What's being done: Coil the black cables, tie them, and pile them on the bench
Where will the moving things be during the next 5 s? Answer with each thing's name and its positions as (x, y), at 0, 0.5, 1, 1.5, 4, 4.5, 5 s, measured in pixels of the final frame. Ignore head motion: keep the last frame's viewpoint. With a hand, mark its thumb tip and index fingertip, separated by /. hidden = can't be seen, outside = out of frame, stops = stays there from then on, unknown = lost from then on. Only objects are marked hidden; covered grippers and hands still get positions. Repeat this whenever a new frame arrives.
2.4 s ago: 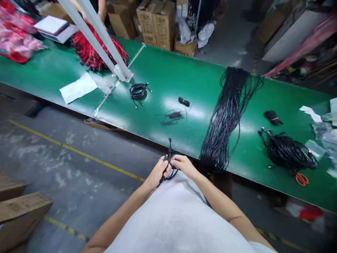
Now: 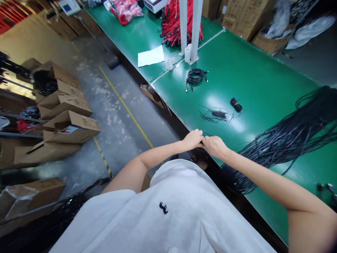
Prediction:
black cable: (203, 141) (201, 143) (211, 135) (209, 132) hidden hidden hidden
black cable: hidden hidden hidden hidden hidden outside (206, 182)
left hand: (206, 147)/(202, 142) (200, 146)/(202, 142) (204, 146)/(206, 141) (207, 130)/(211, 135) (172, 161)/(174, 161) (177, 228)/(186, 231) (168, 154)/(166, 157)
right hand: (205, 143)/(206, 144) (200, 144)/(202, 146) (207, 142)/(207, 143) (210, 132)/(209, 133) (210, 183)/(209, 183) outside (227, 189)/(251, 203)

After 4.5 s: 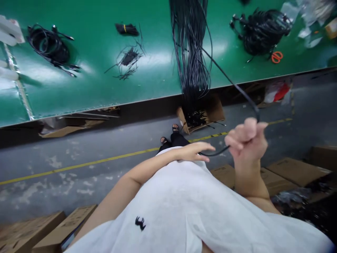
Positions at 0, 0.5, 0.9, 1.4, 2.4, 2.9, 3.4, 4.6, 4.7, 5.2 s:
black cable: (252, 107) (186, 116) (146, 133) (156, 154) (130, 140) (145, 136) (122, 132) (121, 136) (121, 136) (135, 132)
left hand: (205, 160)/(210, 153) (145, 140)/(147, 143) (95, 158)/(104, 151) (151, 167)/(161, 163) (97, 132)/(107, 120) (131, 128)/(145, 128) (120, 117)/(129, 114) (107, 130)/(110, 117) (124, 127)/(125, 117) (112, 127)/(124, 126)
right hand: (268, 118)/(247, 133) (199, 101)/(217, 88) (173, 132)/(174, 133) (159, 147)/(163, 146) (185, 117)/(187, 118) (177, 98)/(178, 102) unknown

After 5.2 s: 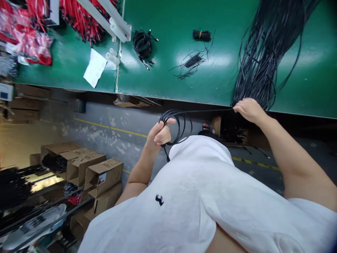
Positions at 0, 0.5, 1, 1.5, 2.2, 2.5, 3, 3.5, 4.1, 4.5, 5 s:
black cable: (175, 126) (185, 130) (176, 133) (182, 132) (170, 126) (186, 128) (192, 130) (191, 141) (192, 130) (199, 132) (197, 121)
left hand: (164, 119)/(173, 121) (190, 134)/(193, 138) (164, 126)/(173, 125) (188, 134)/(194, 133) (180, 127)/(184, 122) (188, 130)/(191, 137) (177, 122)/(185, 128) (180, 133)/(184, 138) (176, 121)/(182, 133) (185, 123)/(192, 133) (193, 112)/(194, 122)
right hand: (229, 108)/(231, 114) (195, 129)/(200, 130) (222, 113)/(222, 119) (197, 132)/(199, 133) (203, 145)/(203, 146) (201, 123)/(200, 122) (197, 119)/(203, 125) (205, 127)/(200, 133) (199, 112)/(195, 115) (200, 109)/(196, 113) (193, 115)/(191, 112)

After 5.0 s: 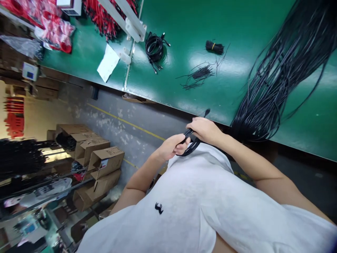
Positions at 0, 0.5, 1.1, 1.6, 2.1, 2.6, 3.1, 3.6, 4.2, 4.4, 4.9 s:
black cable: (190, 141) (175, 121) (163, 104) (164, 104) (187, 100) (196, 110) (192, 122) (190, 122) (196, 108) (201, 97) (205, 104)
black twist tie: hidden hidden (217, 79) (220, 68) (192, 112) (197, 114) hidden hidden hidden hidden hidden
left hand: (186, 135)/(186, 143) (169, 116)/(172, 124) (159, 100)/(163, 109) (161, 100)/(165, 109) (188, 105)/(187, 109) (197, 110)/(197, 112) (197, 110)/(203, 107) (198, 107)/(202, 110) (200, 103)/(207, 92) (199, 104)/(203, 97) (206, 116)/(207, 114)
right hand: (188, 133)/(188, 128) (198, 101)/(196, 102) (217, 79)/(217, 79) (220, 71)/(220, 73) (193, 111)/(196, 115) (198, 111)/(199, 116) (197, 113)/(196, 113) (198, 112)/(202, 115) (201, 100)/(205, 100) (203, 99)/(203, 101) (206, 103)/(207, 104)

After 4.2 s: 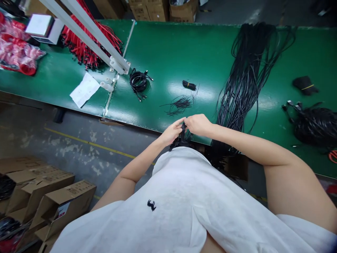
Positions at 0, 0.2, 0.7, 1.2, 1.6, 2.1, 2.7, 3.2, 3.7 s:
black cable: (182, 134) (185, 124) (188, 129) (184, 140) (191, 130) (190, 138) (170, 107) (141, 79) (140, 83)
left hand: (185, 130)/(189, 120) (184, 129)/(186, 123) (190, 140)/(192, 137) (185, 137)/(184, 136) (186, 139)/(189, 133) (192, 133)/(194, 129) (173, 111)/(175, 108) (133, 74)/(136, 74) (132, 84)/(131, 81)
right hand: (185, 127)/(188, 126) (186, 126)/(187, 126) (189, 128)/(190, 128) (185, 137)/(188, 137) (190, 133)/(191, 134) (192, 126)/(193, 128) (173, 116)/(176, 121) (181, 123)/(183, 128) (180, 134)/(181, 139)

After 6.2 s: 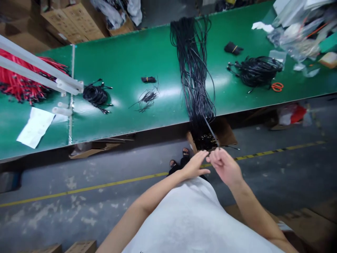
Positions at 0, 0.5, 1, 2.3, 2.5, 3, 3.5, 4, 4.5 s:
black cable: (212, 135) (237, 134) (156, 153) (159, 168) (147, 169) (157, 173) (143, 171) (151, 174) (153, 178)
left hand: (208, 172)/(208, 157) (171, 161)/(170, 164) (152, 161)/(156, 163) (140, 166)/(149, 172) (116, 173)/(128, 165) (159, 170)/(165, 169) (109, 175)/(119, 164) (157, 171)/(163, 169) (140, 178)/(147, 172)

